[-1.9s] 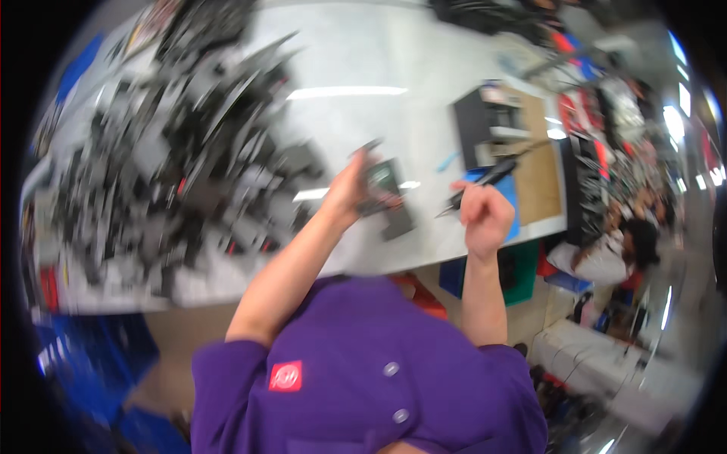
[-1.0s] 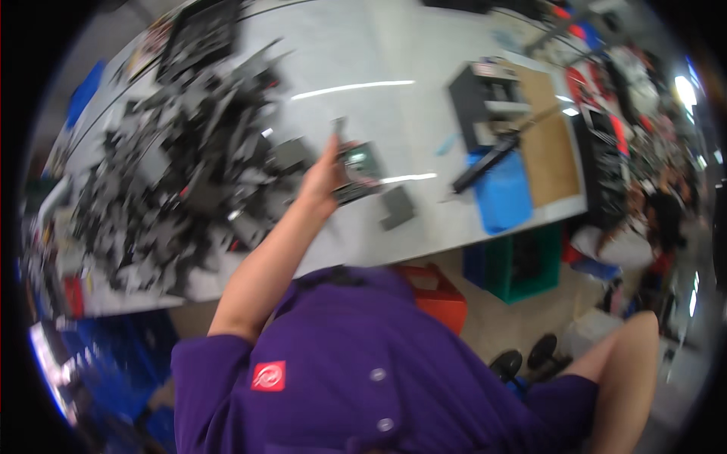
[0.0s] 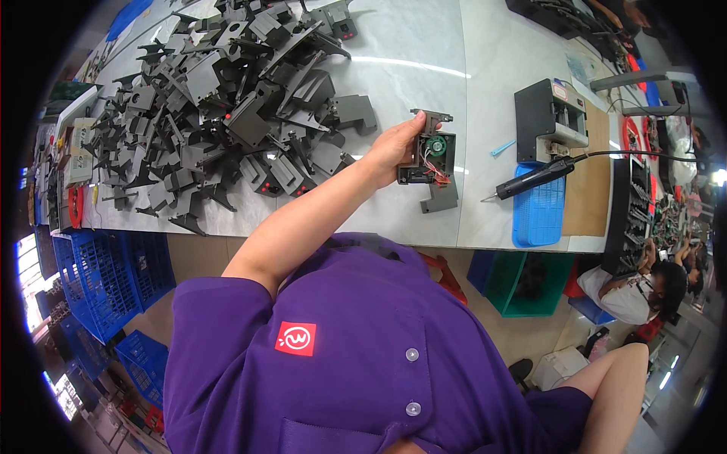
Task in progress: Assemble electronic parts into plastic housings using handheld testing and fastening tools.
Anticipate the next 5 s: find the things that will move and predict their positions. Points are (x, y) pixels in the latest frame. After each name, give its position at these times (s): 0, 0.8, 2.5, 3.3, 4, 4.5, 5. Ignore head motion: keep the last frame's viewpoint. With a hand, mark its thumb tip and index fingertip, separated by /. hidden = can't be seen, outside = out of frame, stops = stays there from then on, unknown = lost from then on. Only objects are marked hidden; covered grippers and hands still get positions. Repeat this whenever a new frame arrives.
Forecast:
open gray housing with green circuit board: (429, 155) (433, 155) (423, 153) (435, 160) (450, 155) stops
left hand: (421, 113)/(440, 129) (425, 115)/(443, 128) (404, 115)/(429, 128) (435, 174)/(431, 132) (448, 177)/(438, 127) stops

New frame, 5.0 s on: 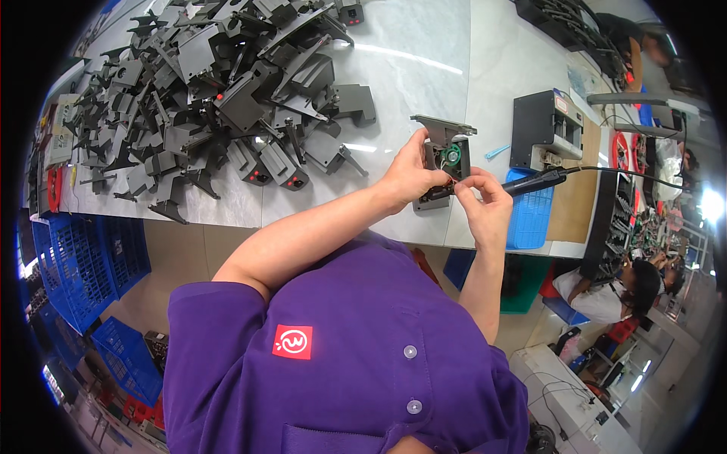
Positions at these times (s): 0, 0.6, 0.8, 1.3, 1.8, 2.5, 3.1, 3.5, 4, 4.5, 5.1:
open gray housing with green circuit board: (446, 160) (449, 158) (449, 157) (445, 160) (434, 160) (429, 164) (428, 168) (429, 167) (427, 167) (420, 155) (286, 208)
gray L-shaped cover plate: (432, 203) (432, 203) (432, 203) (432, 203) (432, 203) (432, 203) (432, 203) (432, 203) (432, 203) (428, 195) (444, 192)
left hand: (451, 179)/(444, 142) (448, 178)/(443, 136) (448, 177)/(443, 135) (450, 181)/(444, 138) (438, 173)/(431, 137) (431, 177)/(431, 142) (431, 179)/(429, 146) (430, 179)/(429, 146) (430, 180)/(427, 145) (425, 169)/(417, 131) (291, 227)/(271, 179)
right hand: (460, 186)/(461, 182) (464, 187)/(462, 184) (464, 187)/(461, 183) (460, 183)/(468, 178) (482, 171)/(476, 170) (471, 184)/(470, 180) (463, 187)/(462, 182) (461, 188)/(461, 183) (451, 190)/(453, 186) (412, 205)/(440, 178) (429, 193)/(454, 176)

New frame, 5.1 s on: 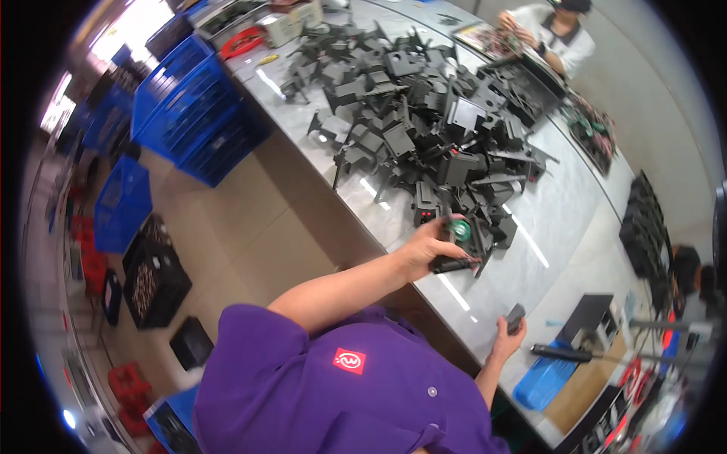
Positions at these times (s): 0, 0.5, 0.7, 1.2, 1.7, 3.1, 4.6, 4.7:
open gray housing with green circuit board: (459, 242) (292, 198) (288, 190) (230, 179) (179, 141) (143, 110) (97, 155) (97, 154)
gray L-shaped cover plate: (515, 318) (501, 309) (514, 317) hidden hidden hidden hidden hidden
left hand: (458, 253)/(460, 220) (298, 204)/(305, 182) (293, 195)/(297, 175) (231, 182)/(233, 172) (177, 146)/(183, 138) (142, 114)/(144, 113) (97, 158)/(99, 157) (97, 156)/(99, 155)
right hand: (499, 317)/(520, 316) (485, 307)/(511, 315) (507, 310)/(529, 320) (402, 106)/(414, 92) (265, 85)/(267, 73) (199, 83)/(200, 80) (123, 115)/(122, 113) (119, 117)/(119, 115)

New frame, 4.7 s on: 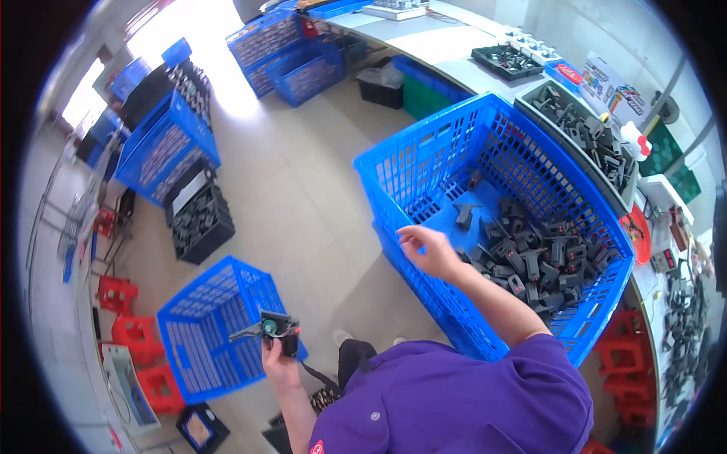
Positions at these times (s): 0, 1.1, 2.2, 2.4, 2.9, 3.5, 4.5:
open gray housing with green circuit board: (276, 333) (344, 59) (533, 66) (533, 69) (534, 71) (533, 71) (543, 49)
black tray of wired housings: (507, 61) (507, 61) (507, 61) (507, 61) (507, 61) (512, 67) (510, 37)
left hand: (277, 340)/(268, 324) (341, 59)/(347, 56) (530, 67)/(534, 67) (528, 72)/(532, 72) (530, 73)/(532, 74) (492, 53)/(490, 56) (491, 25)/(498, 26)
right hand: (408, 246)/(402, 234) (434, 96)/(439, 92) (489, 78)/(494, 80) (500, 80)/(503, 82) (519, 82)/(526, 88) (520, 86)/(526, 91) (497, 50)/(505, 54)

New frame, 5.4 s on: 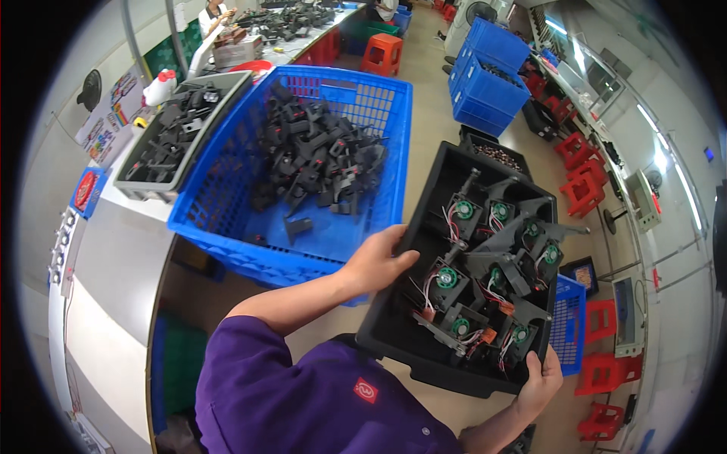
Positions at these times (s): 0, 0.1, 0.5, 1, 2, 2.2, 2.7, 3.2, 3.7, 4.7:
open gray housing with green circuit board: (530, 235) (544, 218) (558, 158) (504, 82) (427, 26) (412, 23) (392, 16) (366, 11) (339, 10) (312, 25)
black tray of wired housings: (477, 270) (497, 249) (529, 186) (495, 106) (427, 37) (413, 33) (390, 24) (368, 18) (341, 15) (314, 31)
left hand: (417, 255)/(416, 235) (450, 236)/(446, 222) (498, 182)/(494, 171) (472, 109)/(463, 101) (417, 39)/(410, 36) (403, 36)/(397, 33) (378, 26)/(373, 25) (361, 20)/(355, 20) (334, 18)/(329, 17) (309, 34)/(303, 35)
right hand: (530, 355)/(541, 336) (543, 334)/(553, 319) (572, 255)/(574, 245) (540, 137)/(538, 131) (457, 46)/(455, 45) (440, 40)/(438, 38) (413, 27)/(412, 27) (387, 19)/(385, 19) (357, 15)/(356, 15) (329, 30)/(328, 31)

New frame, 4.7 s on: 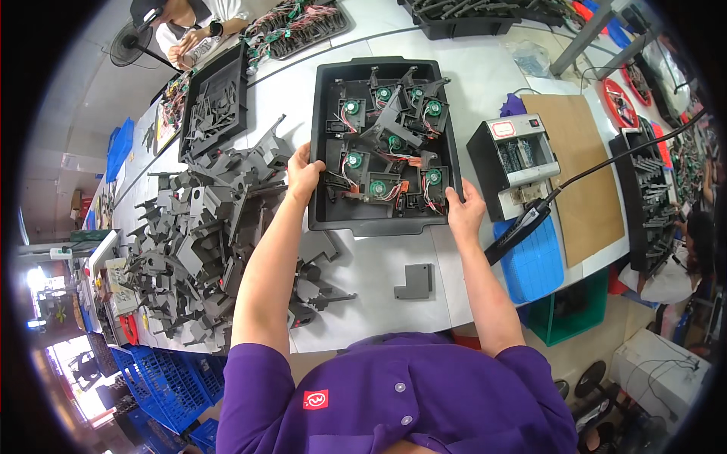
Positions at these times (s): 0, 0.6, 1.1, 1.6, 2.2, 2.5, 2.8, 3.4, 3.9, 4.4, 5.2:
left hand: (322, 167)/(320, 142) (334, 176)/(322, 156) (304, 220)/(285, 198) (372, 330)/(373, 315) (381, 322)/(381, 310) (379, 323)/(380, 312) (377, 322)/(379, 310) (302, 376)/(302, 371) (236, 391)/(235, 385) (174, 383)/(172, 380) (106, 297)/(105, 299)
right hand: (450, 189)/(457, 177) (456, 183)/(466, 172) (494, 228)/(477, 243) outside outside unknown

